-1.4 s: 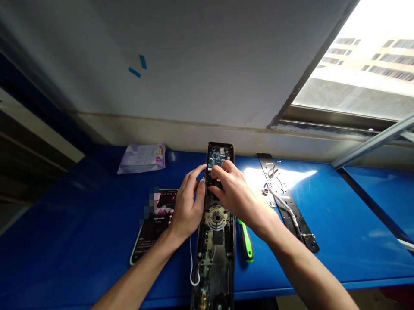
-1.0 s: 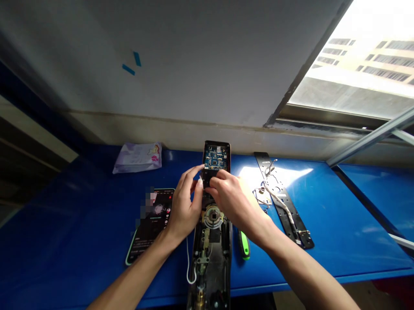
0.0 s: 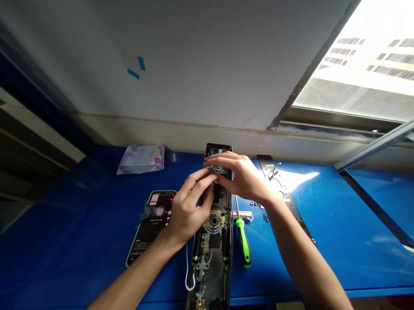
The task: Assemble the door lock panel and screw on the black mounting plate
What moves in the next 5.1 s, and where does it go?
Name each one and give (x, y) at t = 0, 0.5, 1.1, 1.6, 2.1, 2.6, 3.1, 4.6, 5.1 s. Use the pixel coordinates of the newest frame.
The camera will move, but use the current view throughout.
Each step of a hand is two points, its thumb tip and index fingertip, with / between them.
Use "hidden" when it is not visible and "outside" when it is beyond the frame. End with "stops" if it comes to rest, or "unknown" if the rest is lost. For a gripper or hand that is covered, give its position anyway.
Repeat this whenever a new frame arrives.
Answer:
left hand: (210, 185)/(219, 176) (209, 168)/(206, 154) (214, 177)/(208, 161) (217, 179)/(200, 156) (210, 169)/(202, 156) (211, 172)/(205, 161) (210, 171)/(208, 161) (209, 171)/(209, 163) (211, 172)/(207, 164)
right hand: (218, 174)/(203, 166) (218, 164)/(209, 165) (214, 166)/(210, 174) (217, 164)/(214, 174) (214, 166)/(211, 173) (214, 167)/(210, 173) (217, 163)/(214, 167) (211, 165)/(209, 168) (211, 165)/(210, 169)

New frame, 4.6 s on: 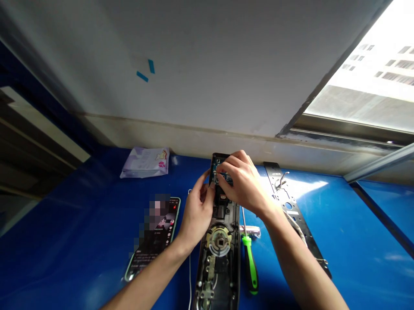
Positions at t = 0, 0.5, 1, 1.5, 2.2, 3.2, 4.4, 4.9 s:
long white cable: (190, 265) (190, 265) (190, 265) (190, 265) (190, 265) (190, 265) (189, 257) (196, 241)
left hand: (217, 181)/(215, 170) (218, 181)/(214, 172) (218, 179)/(216, 177) (215, 179)/(216, 179) (215, 180)/(214, 183) (217, 181)/(215, 185) (198, 195)/(206, 191) (197, 182)/(204, 177)
right hand: (219, 174)/(216, 176) (218, 174)/(217, 178) (217, 173)/(216, 177) (217, 172)/(216, 177) (216, 173)/(215, 177) (218, 174)/(215, 177) (228, 170)/(224, 177) (226, 172)/(221, 176)

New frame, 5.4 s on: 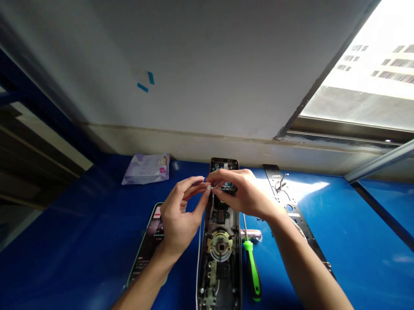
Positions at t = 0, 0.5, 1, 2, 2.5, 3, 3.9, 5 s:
long white cable: (199, 244) (207, 247) (208, 249) (206, 253) (210, 250) (210, 251) (206, 257) (201, 263)
left hand: (209, 192)/(201, 180) (211, 197)/(207, 175) (214, 196)/(208, 176) (215, 195)/(207, 180) (207, 196)/(208, 179) (216, 197)/(208, 179) (212, 211)/(201, 189) (210, 235)/(203, 212)
right hand: (214, 191)/(205, 185) (215, 182)/(209, 185) (215, 184)/(207, 190) (217, 192)/(207, 197) (222, 191)/(210, 182) (216, 189)/(215, 187) (238, 202)/(232, 199) (214, 222)/(205, 223)

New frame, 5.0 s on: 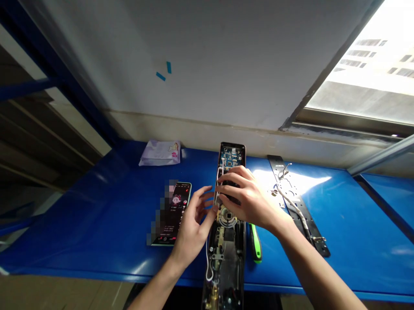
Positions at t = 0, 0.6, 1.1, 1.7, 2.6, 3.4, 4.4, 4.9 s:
long white cable: (211, 224) (214, 215) (215, 210) (214, 214) (210, 215) stops
left hand: (218, 203)/(211, 188) (217, 226)/(211, 204) (218, 245)/(214, 214) (216, 265)/(213, 216) (239, 191)/(249, 186) (234, 164)/(239, 154) (232, 159)/(241, 147) (233, 160)/(239, 156)
right hand: (222, 193)/(214, 194) (225, 212)/(215, 212) (222, 228)/(216, 230) (223, 240)/(214, 240) (246, 193)/(243, 188) (244, 173)/(246, 171) (241, 173)/(240, 176) (239, 172)/(239, 177)

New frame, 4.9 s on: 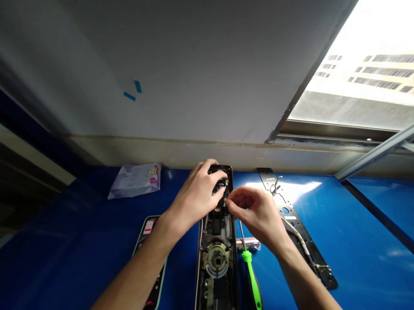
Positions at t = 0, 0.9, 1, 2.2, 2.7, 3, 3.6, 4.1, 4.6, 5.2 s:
short gray connector cable: hidden hidden hidden hidden hidden hidden (267, 222) (267, 222) (267, 222) (263, 213)
left hand: (220, 185)/(227, 179) (223, 183)/(229, 180) (223, 183)/(229, 180) (223, 185)/(227, 182) (225, 189)/(229, 180) (224, 193)/(229, 180) (238, 226)/(238, 229) (235, 244)/(239, 251) (237, 242)/(236, 250) (255, 228)/(257, 233)
right hand: (227, 203)/(227, 208) (230, 198)/(234, 197) (231, 200)/(235, 195) (230, 214)/(230, 183) (230, 219)/(236, 183) (229, 219)/(235, 181) (233, 277)/(239, 215) outside/(244, 238) outside/(249, 247) (265, 207)/(265, 196)

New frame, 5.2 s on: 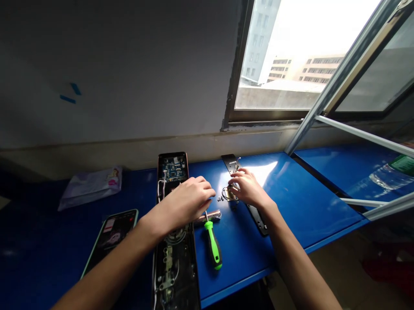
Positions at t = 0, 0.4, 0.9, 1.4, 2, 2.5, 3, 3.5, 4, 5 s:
short gray connector cable: (226, 192) (227, 190) (177, 169) (170, 187) (173, 184) stops
left hand: (209, 200)/(212, 205) (208, 191)/(212, 194) (160, 165)/(166, 162) (169, 168)/(175, 167) (170, 172)/(177, 169) stops
right hand: (226, 187)/(226, 178) (229, 185)/(230, 187) (181, 171)/(174, 165) (181, 174)/(172, 175) (180, 174)/(174, 173) stops

